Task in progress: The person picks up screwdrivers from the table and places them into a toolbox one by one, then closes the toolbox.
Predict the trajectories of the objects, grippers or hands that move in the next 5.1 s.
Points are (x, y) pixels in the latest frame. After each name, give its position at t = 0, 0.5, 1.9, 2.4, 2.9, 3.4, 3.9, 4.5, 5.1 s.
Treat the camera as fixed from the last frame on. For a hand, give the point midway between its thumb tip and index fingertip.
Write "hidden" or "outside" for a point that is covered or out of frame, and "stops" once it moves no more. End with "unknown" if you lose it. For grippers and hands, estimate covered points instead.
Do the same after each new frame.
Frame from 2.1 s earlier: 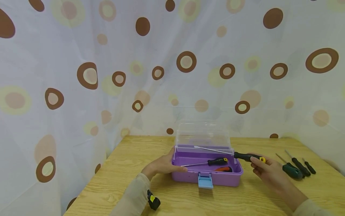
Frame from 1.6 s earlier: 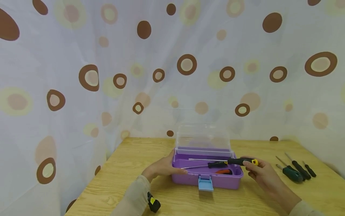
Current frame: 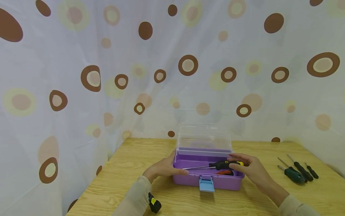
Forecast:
right hand: (232, 156) (236, 151) (239, 151) (247, 150) (261, 150) (271, 151) (280, 154) (283, 157) (290, 163)

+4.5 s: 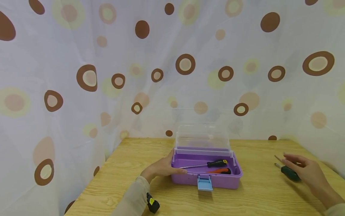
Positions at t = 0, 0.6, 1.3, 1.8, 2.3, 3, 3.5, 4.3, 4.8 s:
stubby green screwdriver: (288, 173) (288, 173) (290, 170) (290, 171) (290, 170) (288, 164) (279, 157) (270, 153) (263, 153)
right hand: (280, 155) (287, 161) (287, 169) (290, 171) (288, 169) (287, 161) (281, 155) (272, 151) (265, 150)

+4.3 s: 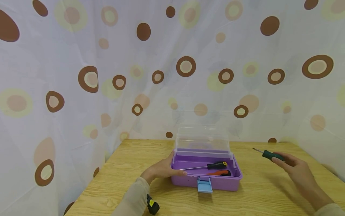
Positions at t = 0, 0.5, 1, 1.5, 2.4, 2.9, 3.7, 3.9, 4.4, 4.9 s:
stubby green screwdriver: (270, 155) (263, 155) (252, 154) (241, 154) (229, 157) (225, 158) (225, 174) stops
right hand: (272, 154) (265, 152) (256, 150) (246, 150) (233, 153) (230, 153) (230, 153) (233, 151) (235, 150) (238, 150)

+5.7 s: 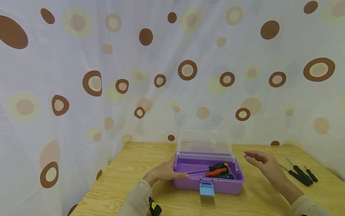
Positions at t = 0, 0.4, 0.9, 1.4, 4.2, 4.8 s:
slim black screwdriver: (292, 173) (292, 173) (292, 173) (292, 173) hidden (287, 161)
right hand: (247, 153) (256, 152) (274, 154) (288, 156) unknown

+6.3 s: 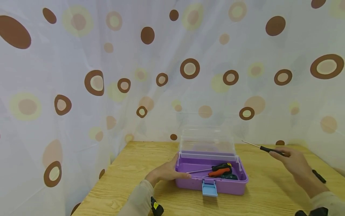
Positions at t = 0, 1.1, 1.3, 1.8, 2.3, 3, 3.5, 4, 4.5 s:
slim black screwdriver: (264, 149) (242, 148) (239, 148) (231, 148) (224, 148) (219, 150) (219, 156) stops
right hand: (271, 148) (248, 147) (245, 147) (237, 146) (230, 147) (225, 148) (227, 146) (229, 145) (233, 144)

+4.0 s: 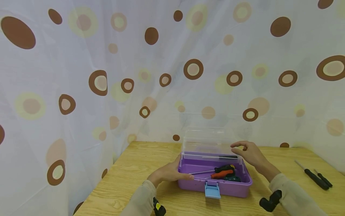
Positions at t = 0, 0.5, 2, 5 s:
right hand: (232, 146) (237, 145) (262, 149) unknown

